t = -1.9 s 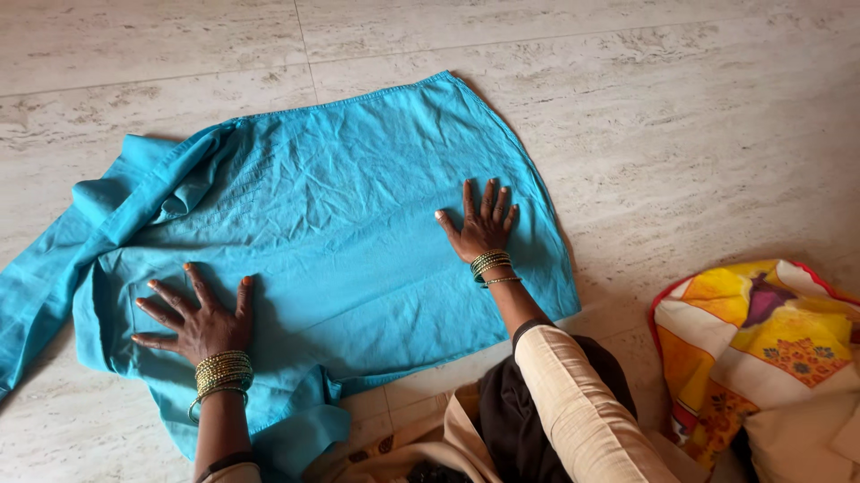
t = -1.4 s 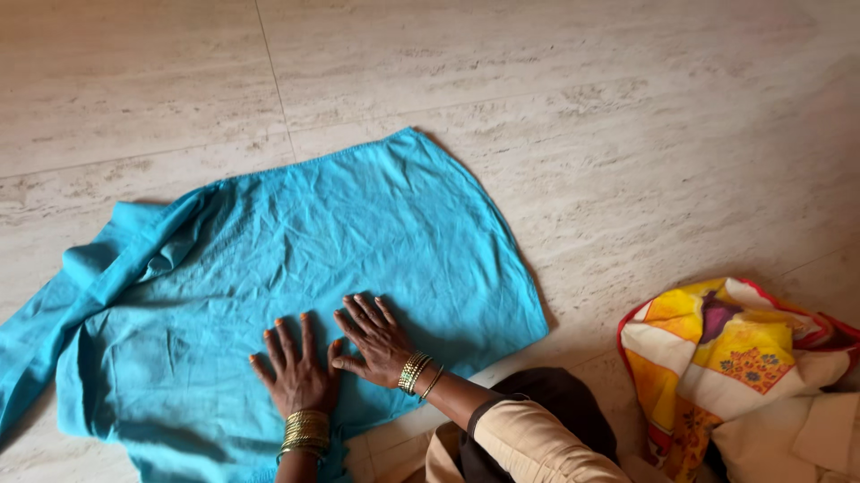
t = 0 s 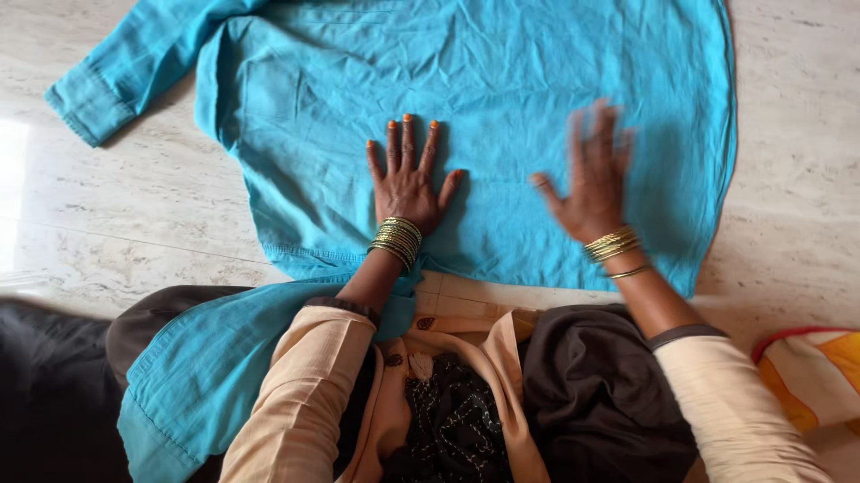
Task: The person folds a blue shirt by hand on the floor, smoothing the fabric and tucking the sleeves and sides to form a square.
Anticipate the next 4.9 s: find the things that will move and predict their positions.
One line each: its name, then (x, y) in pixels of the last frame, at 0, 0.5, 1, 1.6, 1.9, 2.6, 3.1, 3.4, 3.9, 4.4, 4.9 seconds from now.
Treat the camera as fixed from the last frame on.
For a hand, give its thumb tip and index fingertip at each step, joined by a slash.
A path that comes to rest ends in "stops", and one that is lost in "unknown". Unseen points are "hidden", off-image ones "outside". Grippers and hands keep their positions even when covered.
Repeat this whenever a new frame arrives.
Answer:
blue long-sleeved shirt: (470, 114) (481, 99) (486, 129) (482, 118) (466, 134) (489, 154) (464, 132) (463, 122) (464, 123) (452, 125) (464, 126)
left hand: (460, 170)/(433, 121) (468, 172)/(435, 120) (228, 118)/(222, 127) (240, 90)/(203, 82) (426, 196)/(376, 147) (463, 216)/(436, 169) (476, 218)/(442, 158) (478, 210)/(443, 150) (475, 211)/(441, 151) (472, 212)/(439, 153) (470, 206)/(434, 151)
right hand: (533, 178)/(580, 112) (487, 200)/(508, 138) (494, 210)/(514, 152) (492, 201)/(514, 145) (490, 220)/(512, 164) (599, 180)/(657, 144) (560, 75)/(599, 25) (629, 12)/outside (468, 180)/(497, 118) (618, 153)/(673, 103) (705, 181)/(769, 142)

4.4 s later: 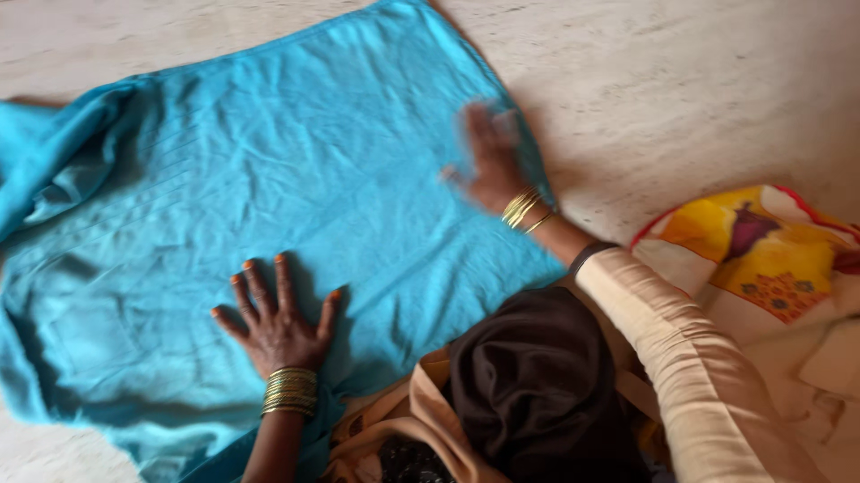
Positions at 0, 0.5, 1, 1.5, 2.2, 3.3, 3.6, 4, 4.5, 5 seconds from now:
blue long-sleeved shirt: (275, 221) (289, 217) (275, 220) (282, 195) (310, 224) (280, 216) (260, 194) (282, 189) (279, 185) (277, 168)
left hand: (338, 294)/(276, 254) (334, 289)/(272, 253) (328, 290)/(266, 251) (332, 273)/(268, 232) (187, 295)/(101, 295) (185, 254)/(102, 240) (270, 230)/(219, 189) (223, 175)/(159, 134) (194, 149)/(127, 103) (114, 147)/(34, 123)
right hand: (443, 174)/(464, 115) (522, 167)/(551, 115) (431, 213)/(433, 149) (321, 245)/(316, 177) (322, 258)/(314, 195) (363, 164)/(391, 110) (278, 227)/(274, 161) (346, 134)/(362, 75) (306, 119)/(314, 51) (445, 26)/outside

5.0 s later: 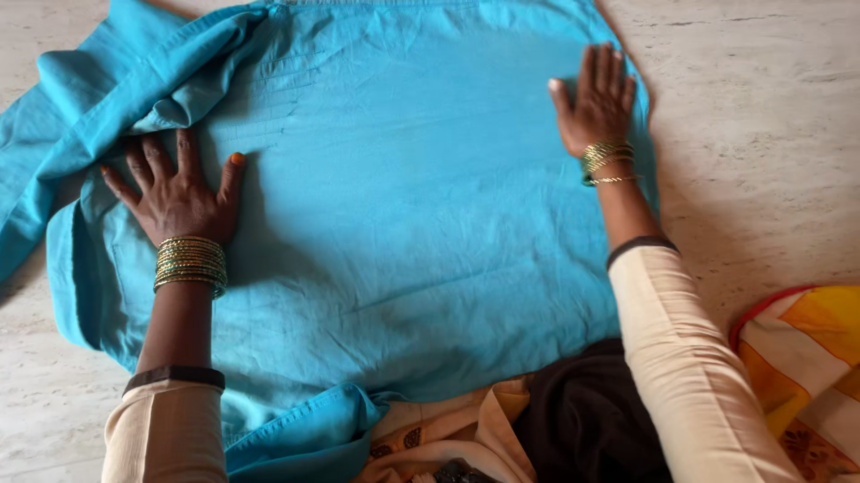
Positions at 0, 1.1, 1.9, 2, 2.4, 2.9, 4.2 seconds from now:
blue long-sleeved shirt: (370, 195) (358, 227) (359, 237) (367, 240) (400, 235) (393, 251) (365, 244)
left hand: (237, 157)/(173, 125) (392, 241)/(355, 198) (385, 302)/(348, 264) (389, 299)/(351, 264) (399, 293)/(362, 259) (211, 330)/(144, 347) (371, 308)/(325, 274)
right hand: (553, 83)/(594, 46) (437, 231)/(451, 170) (580, 275)/(598, 224) (591, 260)/(617, 216) (423, 305)/(423, 252) (426, 321)/(426, 266) (393, 346)/(385, 286)

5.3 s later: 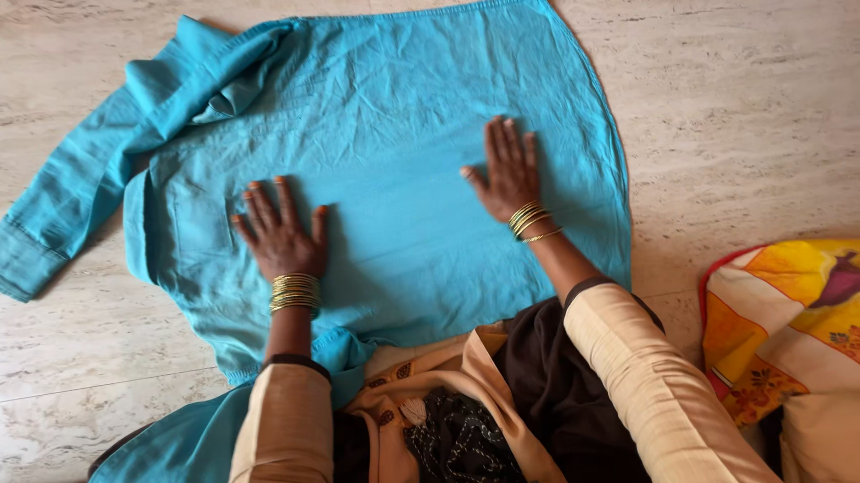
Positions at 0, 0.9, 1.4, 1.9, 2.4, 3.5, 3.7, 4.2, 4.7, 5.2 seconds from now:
blue long-sleeved shirt: (383, 181) (388, 167) (370, 182) (365, 165) (373, 185) (398, 192) (402, 181) (384, 189) (371, 189) (396, 185)
left hand: (320, 207)/(272, 177) (309, 168)/(286, 157) (322, 176)/(295, 169) (345, 117)/(318, 103) (425, 217)/(410, 201) (424, 276)/(360, 239) (378, 273)/(312, 244) (354, 229)/(288, 204) (382, 209)/(330, 170) (358, 258)/(292, 232)
right hand: (464, 170)/(493, 123) (591, 109)/(596, 96) (582, 105)/(591, 88) (517, 58)/(525, 42) (513, 204)/(514, 179) (453, 230)/(457, 179) (409, 257)/(409, 204) (438, 194)/(454, 153) (447, 180)/(468, 138) (464, 225)/(483, 177)

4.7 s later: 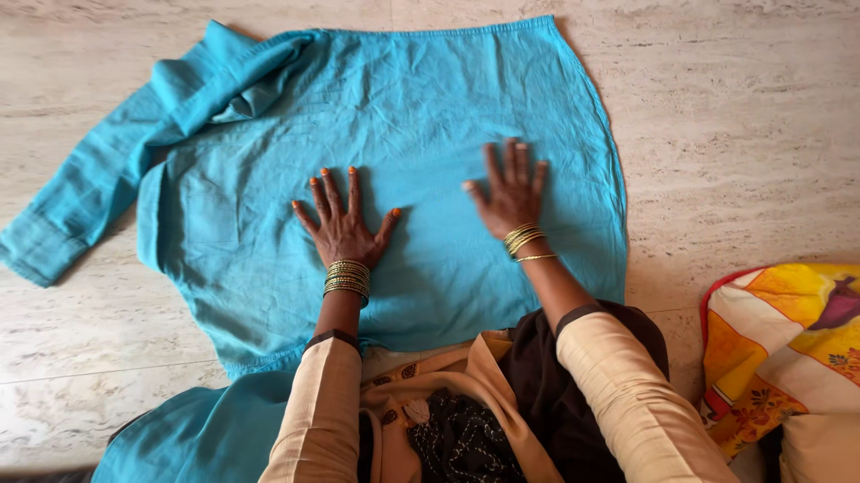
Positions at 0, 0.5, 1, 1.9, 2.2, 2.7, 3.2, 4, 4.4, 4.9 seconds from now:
blue long-sleeved shirt: (390, 188) (415, 186) (403, 195) (402, 180) (408, 181) (431, 184) (415, 187) (403, 185) (409, 169) (403, 178)
left hand: (400, 210)/(350, 166) (371, 256)/(307, 225) (396, 257)/(348, 216) (395, 247)/(346, 208) (396, 248)/(346, 206) (202, 165)/(136, 162) (132, 154)/(131, 172) (262, 162)/(223, 144) (349, 170)/(301, 134) (400, 231)/(389, 219)
right hand: (466, 184)/(491, 144) (479, 231)/(502, 184) (514, 187)/(548, 154) (512, 149)/(550, 112) (428, 206)/(443, 153) (439, 206)/(453, 154) (437, 204)/(452, 151) (432, 194)/(445, 145) (439, 191)/(451, 144) (464, 227)/(464, 199)

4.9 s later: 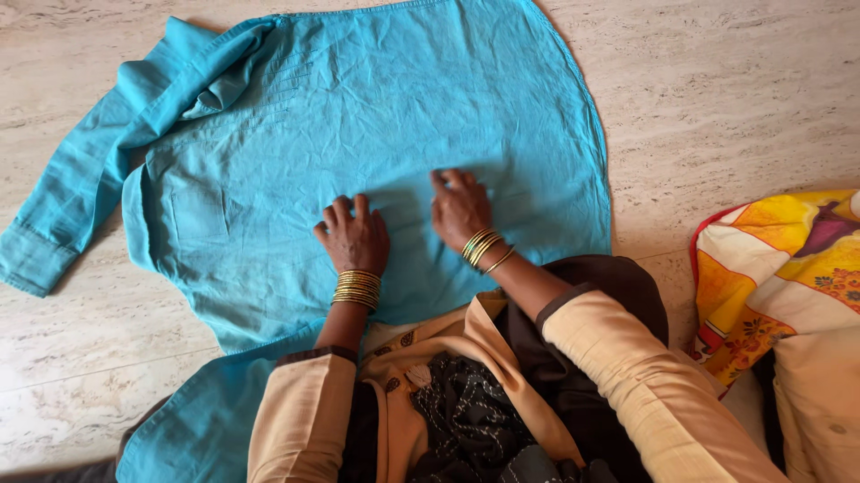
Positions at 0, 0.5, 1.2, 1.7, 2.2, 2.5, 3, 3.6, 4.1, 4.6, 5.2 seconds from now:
blue long-sleeved shirt: (370, 161) (378, 173) (382, 176) (394, 171) (389, 177) (371, 188) (370, 158) (351, 141) (347, 153) (350, 154) (376, 141)
left hand: (373, 214)/(362, 203) (321, 208)/(298, 200) (354, 186)/(322, 156) (301, 183)/(258, 164) (304, 203)/(249, 184) (337, 179)/(291, 149) (358, 101)/(321, 63) (352, 77)/(306, 35) (426, 161)/(394, 120) (424, 162)/(392, 121) (443, 158)/(408, 112)
right hand: (435, 202)/(432, 174) (542, 163)/(547, 137) (438, 166)/(451, 124) (435, 171)/(450, 123) (479, 147)/(501, 107) (435, 149)/(447, 105) (453, 59)/(483, 5) (489, 44)/outside (520, 99)/(549, 51) (546, 160)/(574, 107) (453, 184)/(460, 123)

